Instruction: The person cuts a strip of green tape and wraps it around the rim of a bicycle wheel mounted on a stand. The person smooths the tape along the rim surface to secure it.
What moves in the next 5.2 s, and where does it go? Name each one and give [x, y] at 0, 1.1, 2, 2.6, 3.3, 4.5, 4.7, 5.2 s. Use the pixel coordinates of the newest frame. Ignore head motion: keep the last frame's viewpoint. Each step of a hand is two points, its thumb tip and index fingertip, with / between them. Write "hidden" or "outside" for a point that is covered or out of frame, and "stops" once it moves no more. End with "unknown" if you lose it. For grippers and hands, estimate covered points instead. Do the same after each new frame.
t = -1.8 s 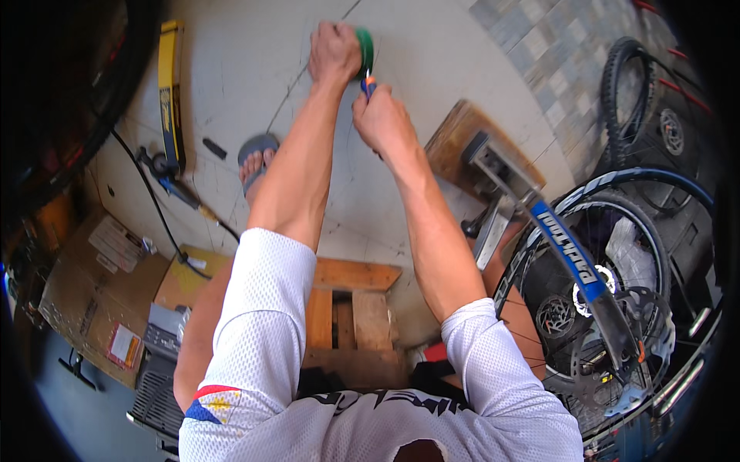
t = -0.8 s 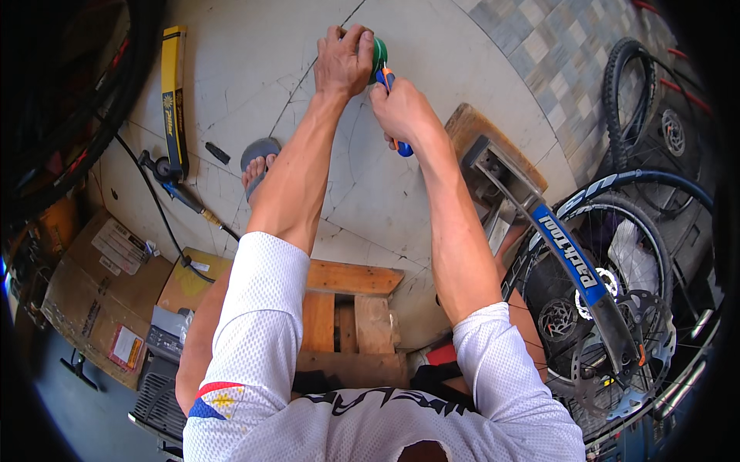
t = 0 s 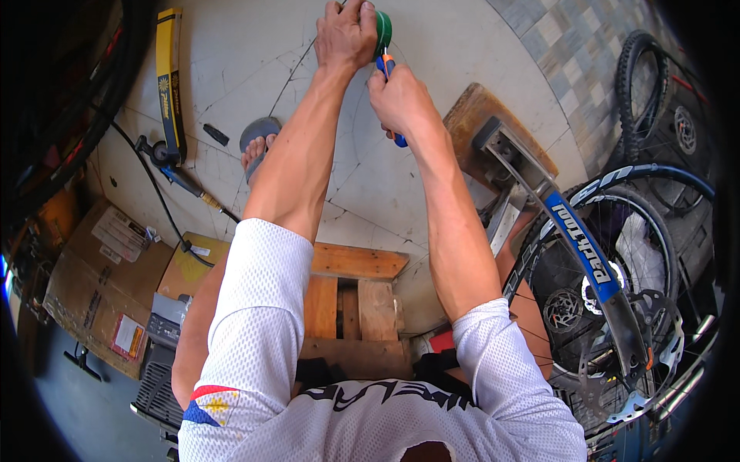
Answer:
blue and orange utility knife: [391, 89] [389, 87] [404, 72] [398, 80] [391, 91] [401, 80] [402, 73] [398, 78]
left hand: [370, 7]/[369, 6] [356, 4]/[352, 10] [381, 7]/[376, 7] [373, 7]/[371, 9] [369, 3]/outside [378, 15]/[374, 11] [369, 7]/[372, 10] [370, 5]/[374, 8]
right hand: [377, 78]/[390, 90] [379, 80]/[394, 88] [389, 59]/[397, 85] [386, 64]/[393, 91] [380, 77]/[390, 97] [387, 63]/[399, 87] stops

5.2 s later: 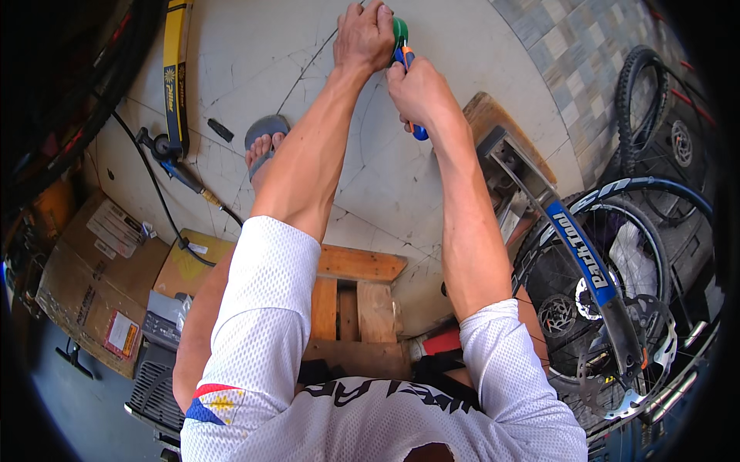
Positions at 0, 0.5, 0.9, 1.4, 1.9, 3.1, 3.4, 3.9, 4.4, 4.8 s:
blue and orange utility knife: [409, 83] [407, 86] [405, 92] [398, 100] [393, 100] [424, 75] [427, 68] [424, 77] [420, 80] [418, 83]
left hand: [385, 9]/[388, 11] [383, 10]/[378, 10] [384, 7]/[379, 6] [383, 6]/[376, 3] [382, 3]/[380, 6] [400, 18]/[392, 10] [399, 9]/[390, 9] stops
right hand: [398, 65]/[405, 90] [393, 70]/[404, 86] [390, 78]/[402, 95] [387, 85]/[401, 96] [382, 87]/[398, 96] [410, 59]/[413, 87] [410, 50]/[420, 78] [407, 57]/[416, 86] [405, 61]/[415, 89] [403, 65]/[412, 93]

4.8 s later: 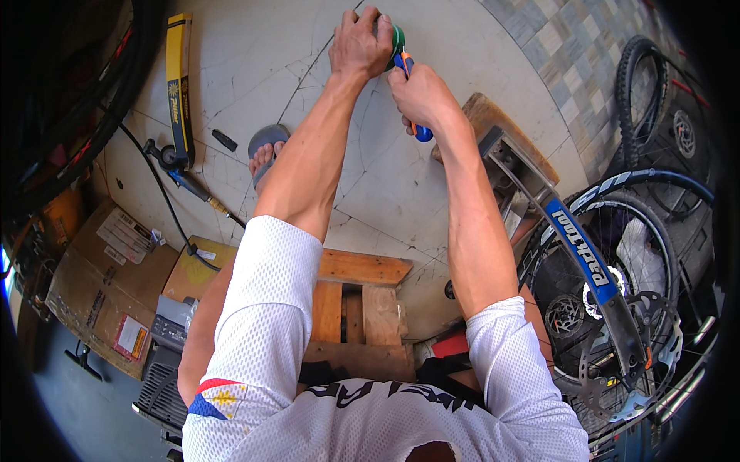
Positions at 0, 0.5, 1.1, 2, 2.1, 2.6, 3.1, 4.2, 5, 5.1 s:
green tape roll: [393, 43] [392, 44] [390, 41] [380, 53] [382, 50] [384, 40] [387, 44] [385, 49] [350, 72] [318, 54]
blue and orange utility knife: [410, 88] [408, 93] [400, 97] [401, 97] [406, 92] [406, 79] [405, 86] [395, 103] [379, 164] [392, 231]
left hand: [387, 20]/[378, 19] [384, 19]/[376, 17] [376, 14]/[364, 8] [365, 19]/[356, 29] [374, 24]/[352, 23] [375, 18]/[372, 19] [379, 23]/[375, 19] [371, 20]/[365, 15] [336, 27]/[335, 39] outside/[312, 9]
right hand: [395, 71]/[406, 98] [391, 78]/[397, 105] [386, 83]/[394, 105] [388, 89]/[403, 95] [392, 82]/[406, 90] [388, 65]/[400, 92] [390, 70]/[402, 98] [379, 91]/[397, 100] [378, 171]/[395, 172] [384, 253]/[404, 242]

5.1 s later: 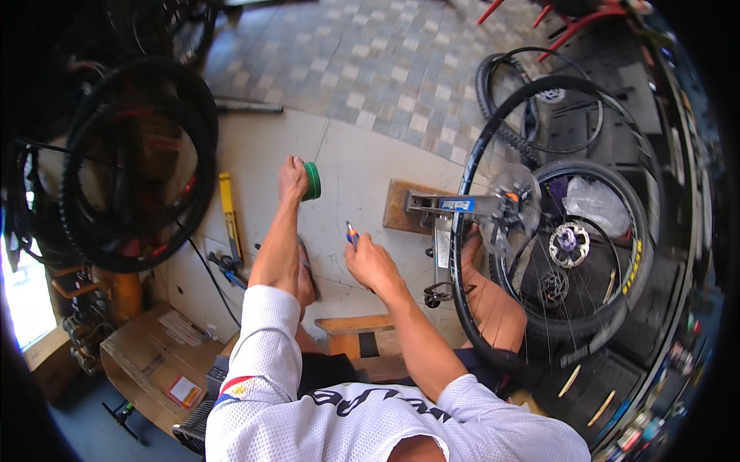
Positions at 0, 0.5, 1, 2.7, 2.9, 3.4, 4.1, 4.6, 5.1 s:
green tape roll: [309, 181] [400, 366] [525, 454] [514, 409] [523, 399] [522, 394] [549, 396] [550, 387] [551, 405]
blue and orange utility knife: [354, 239] [480, 417] [635, 438] [630, 444] stops
black bicycle wheel without tire: [532, 214] [532, 214] [532, 214] [517, 250] [519, 246] [532, 262] [550, 293] [553, 293] [569, 334]
left hand: [299, 155]/[301, 162] [356, 380]/[395, 326] [541, 458]/[553, 429] [438, 347]/[441, 329] [443, 337]/[444, 321] [458, 340]/[456, 326] [485, 329]/[492, 299] [473, 345]/[470, 335] [490, 353]/[496, 334]
right hand: [350, 245]/[364, 247] [466, 437]/[484, 407] [633, 426]/[638, 429] [519, 415]/[524, 401] [527, 406]/[532, 392] [526, 400]/[532, 384] [551, 406]/[562, 385] [553, 397]/[563, 378] [540, 420]/[560, 397]

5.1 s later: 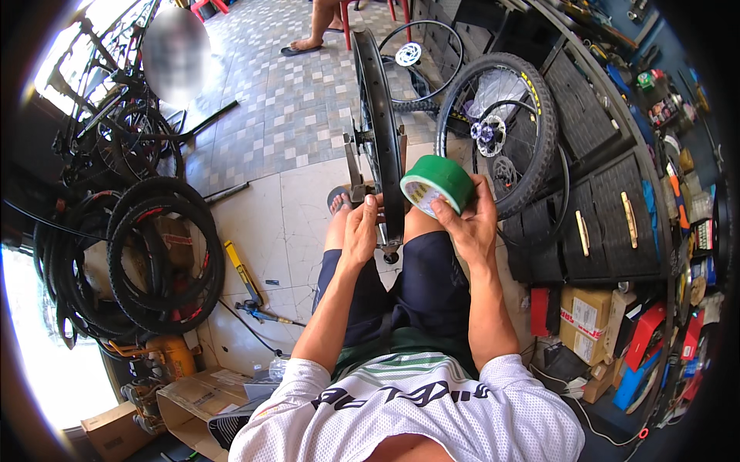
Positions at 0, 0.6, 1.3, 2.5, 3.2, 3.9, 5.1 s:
green tape roll: [436, 187] [359, 214] [348, 213] [348, 204] [360, 191] [358, 174] [344, 83]
left hand: [368, 196]/[387, 194] [316, 220]/[339, 194] [352, 248]/[299, 198] [353, 238]/[299, 191] [367, 227]/[309, 173] [300, 182]/[336, 156] [369, 123]/[374, 104]
right hand: [436, 203]/[451, 181] [377, 252]/[395, 193] [374, 232]/[408, 187] [378, 226]/[409, 182] [406, 192]/[432, 155] [391, 184]/[408, 184] [420, 148]/[427, 134]

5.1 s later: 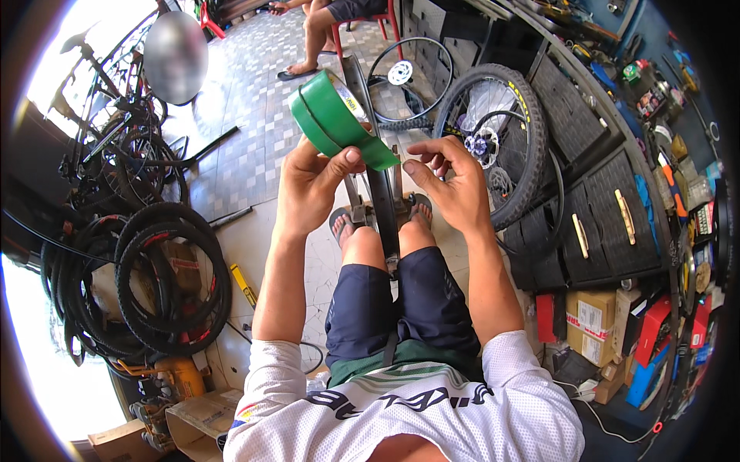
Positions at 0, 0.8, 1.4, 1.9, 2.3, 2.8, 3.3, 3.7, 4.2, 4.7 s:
green tape roll: [330, 112] [338, 113] [343, 121] [355, 85] [358, 87] [361, 88] stops
left hand: [354, 149]/[359, 130] [360, 146]/[364, 128] [345, 118]/[357, 114] [371, 121]/[366, 100] [371, 121]/[367, 101] [374, 122]/[369, 105] stops
right hand: [405, 168]/[412, 154] [397, 175]/[401, 165] [390, 198]/[397, 195] [390, 198]/[397, 197] [391, 198]/[400, 195] [391, 198]/[401, 195] [389, 197]/[400, 195] stops

